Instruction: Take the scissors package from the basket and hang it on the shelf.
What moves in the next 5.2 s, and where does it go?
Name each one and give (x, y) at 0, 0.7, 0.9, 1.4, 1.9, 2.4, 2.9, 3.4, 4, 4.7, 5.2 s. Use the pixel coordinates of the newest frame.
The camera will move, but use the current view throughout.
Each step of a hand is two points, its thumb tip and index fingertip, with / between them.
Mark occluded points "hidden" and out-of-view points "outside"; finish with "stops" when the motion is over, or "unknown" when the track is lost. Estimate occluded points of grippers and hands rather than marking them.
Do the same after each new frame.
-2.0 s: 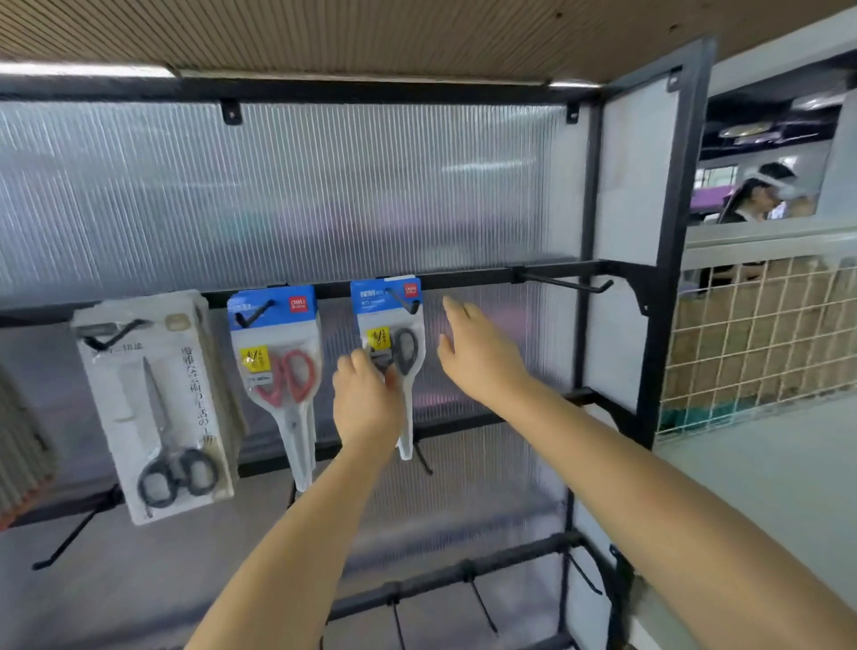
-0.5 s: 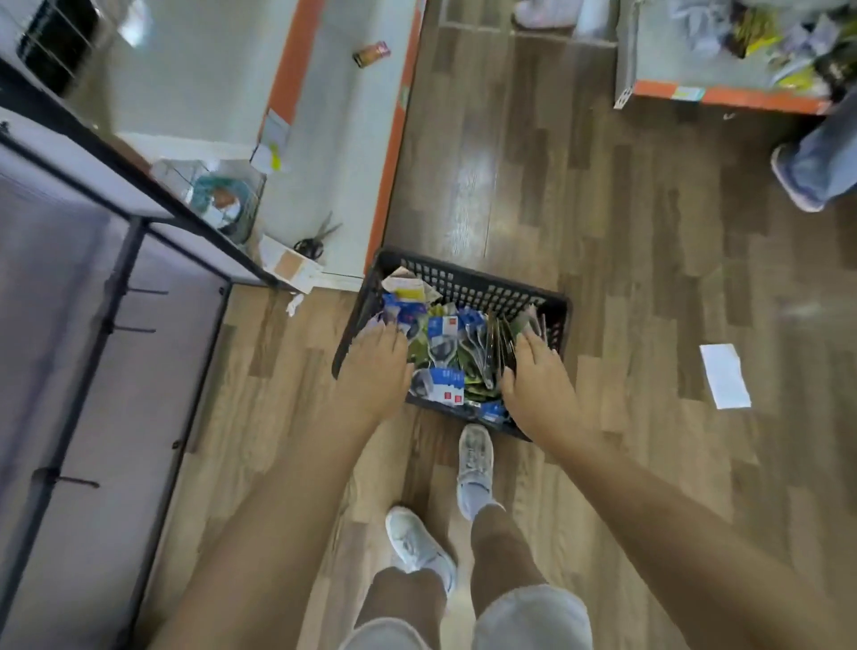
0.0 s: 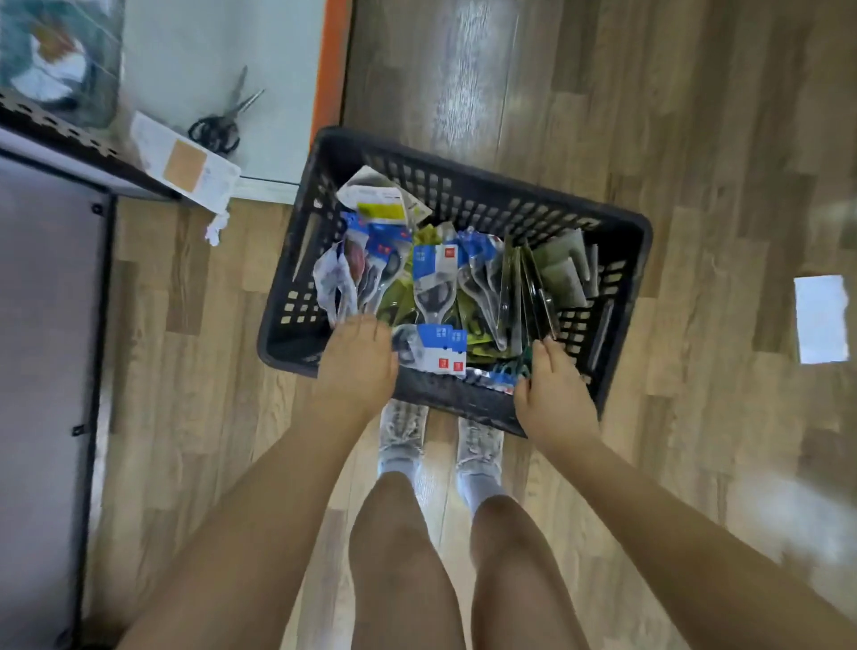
blue-white scissors package: (434, 284) (434, 284) (444, 281) (441, 285) (434, 287) (429, 275) (419, 270) (316, 191) hidden hidden hidden
blue-white scissors package: (482, 275) (482, 275) (482, 275) (478, 275) (476, 275) (474, 269) (472, 269) (439, 151) hidden hidden hidden
left hand: (392, 341)/(383, 324) (452, 294)/(426, 279) (456, 291)/(422, 271) (447, 284)/(418, 268) (433, 282)/(424, 278) (428, 269)/(422, 264) (415, 261)/(408, 254) (323, 155)/(303, 155) unknown
right hand: (526, 369)/(541, 332) (479, 305)/(498, 275) (488, 292)/(503, 267) (481, 271)/(487, 275) (465, 279)/(504, 263) (475, 265)/(484, 260) (475, 263)/(482, 257) (441, 132)/(453, 128) unknown

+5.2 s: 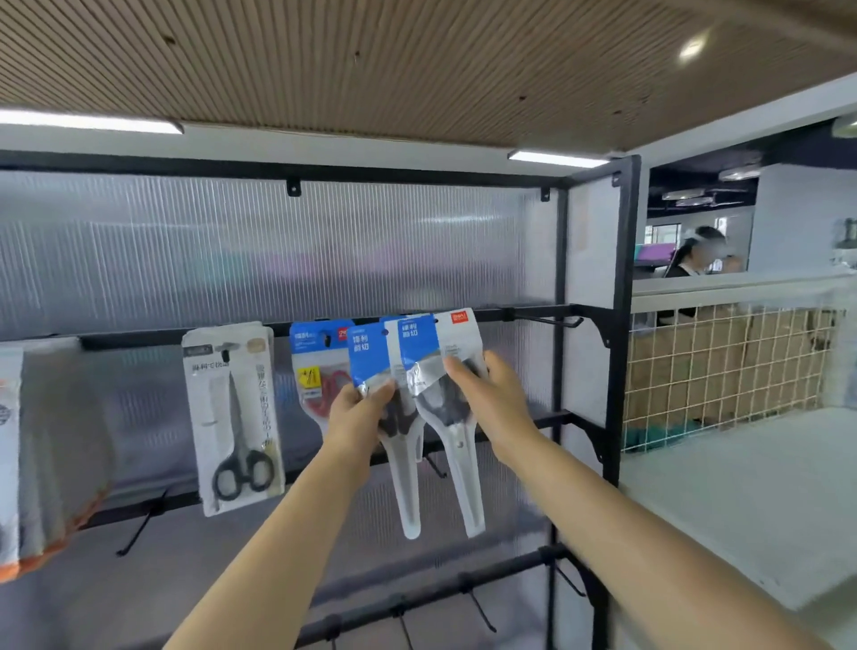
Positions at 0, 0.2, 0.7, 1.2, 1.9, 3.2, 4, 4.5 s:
blue-white scissors package: (392, 409) (385, 405) (385, 414) (388, 413) (386, 418) (404, 438) (459, 417) (452, 403)
blue-white scissors package: (445, 399) (444, 395) (446, 414) (458, 399) (449, 402) (403, 375) stops
left hand: (392, 383)/(390, 386) (388, 377)/(385, 377) (388, 386)/(383, 383) (390, 387)/(382, 382) (387, 394)/(379, 388) (402, 418)/(394, 412) (450, 439)/(445, 446) (443, 419)/(439, 424)
right hand: (449, 358)/(452, 363) (446, 357)/(448, 344) (448, 353)/(444, 352) (461, 330)/(465, 343) (451, 334)/(453, 344) (450, 351)/(447, 325) (459, 342)/(458, 344) (456, 320)/(449, 322)

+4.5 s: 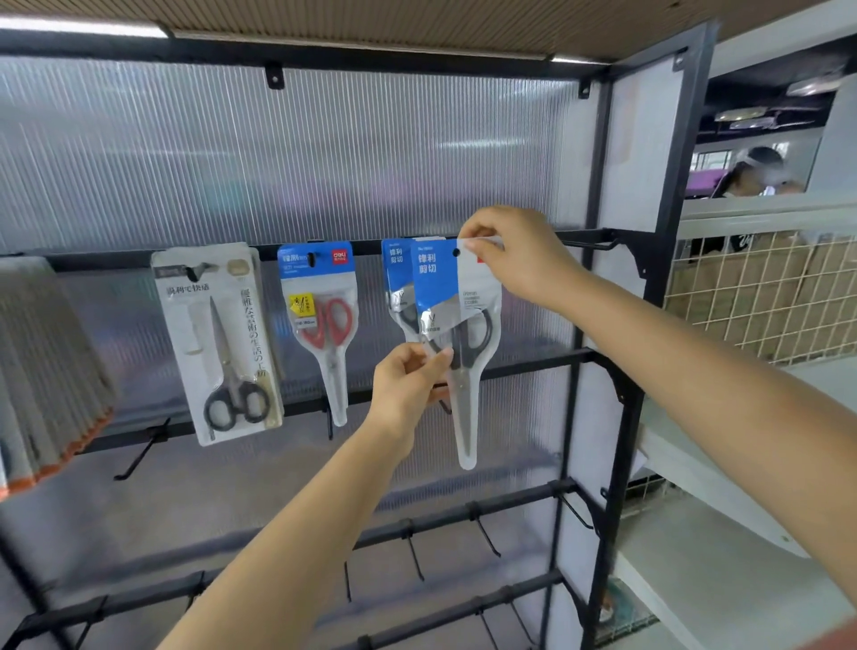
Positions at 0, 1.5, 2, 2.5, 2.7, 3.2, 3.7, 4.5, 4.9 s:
blue-white scissors package: (459, 335) (424, 308) (415, 310) (415, 310) (415, 310) hidden hidden hidden hidden
left hand: (448, 352)/(445, 358) (416, 326)/(415, 329) (403, 322)/(388, 313) (537, 461)/(527, 413) outside/(647, 596) outside outside outside outside
right hand: (467, 237)/(458, 240) (455, 259)/(426, 242) (463, 284)/(456, 244) (573, 478)/(587, 431) outside/(726, 644) outside outside outside outside

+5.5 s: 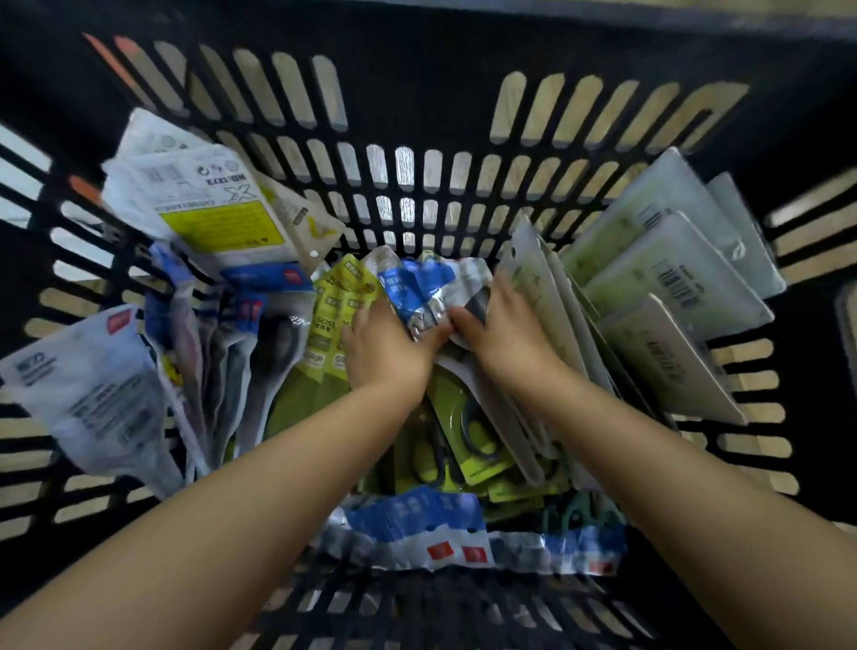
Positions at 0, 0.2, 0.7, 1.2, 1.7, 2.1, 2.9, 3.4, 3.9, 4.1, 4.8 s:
blue-white scissors package: (435, 342) (433, 334) (427, 340) (405, 328) (384, 338) (316, 289) hidden hidden hidden hidden hidden
blue-white scissors package: (477, 332) (479, 325) (479, 330) (461, 326) (459, 326) (490, 267) hidden hidden hidden hidden hidden
left hand: (445, 312)/(396, 308) (450, 321)/(409, 307) (426, 327)/(402, 314) (380, 275)/(367, 264) (382, 298)/(372, 260) (281, 211)/(264, 134) unknown
right hand: (446, 303)/(478, 269) (446, 303)/(481, 278) (444, 308)/(478, 277) (444, 276)/(462, 262) (464, 256)/(475, 257) (510, 162)/(506, 106) unknown

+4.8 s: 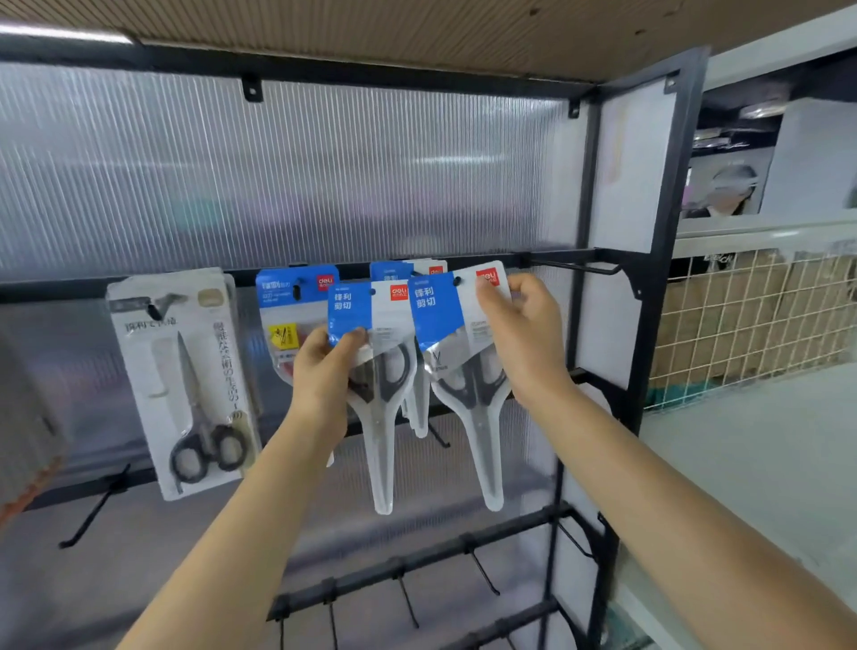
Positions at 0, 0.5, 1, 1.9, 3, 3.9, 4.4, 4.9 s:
blue-white scissors package: (376, 375) (361, 387) (352, 394) (434, 421) (456, 366) (420, 329) (420, 332) (400, 338)
blue-white scissors package: (469, 365) (442, 347) (422, 337) (399, 320) (399, 320) hidden hidden hidden
left hand: (360, 329)/(362, 324) (346, 341)/(347, 339) (340, 353)/(341, 346) (430, 387)/(428, 381) (449, 391)/(458, 392) (406, 347)/(411, 360) (401, 353)/(391, 371) (469, 435)/(457, 407)
right hand: (481, 277)/(489, 291) (452, 282)/(461, 290) (432, 278)/(438, 282) (467, 355)/(471, 356) (465, 274)/(468, 279) (432, 273)/(430, 265) (437, 300)/(438, 256) (505, 426)/(526, 385)

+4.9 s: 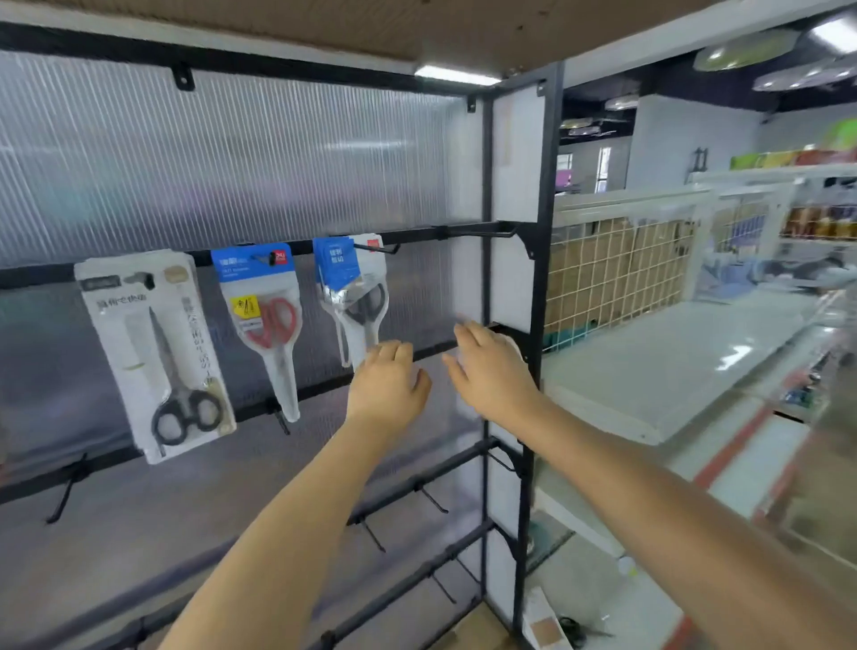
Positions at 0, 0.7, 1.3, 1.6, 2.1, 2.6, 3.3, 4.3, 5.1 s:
left hand: (419, 366)/(406, 348) outside outside outside outside outside outside outside outside
right hand: (446, 355)/(457, 325) outside outside outside outside outside outside outside outside

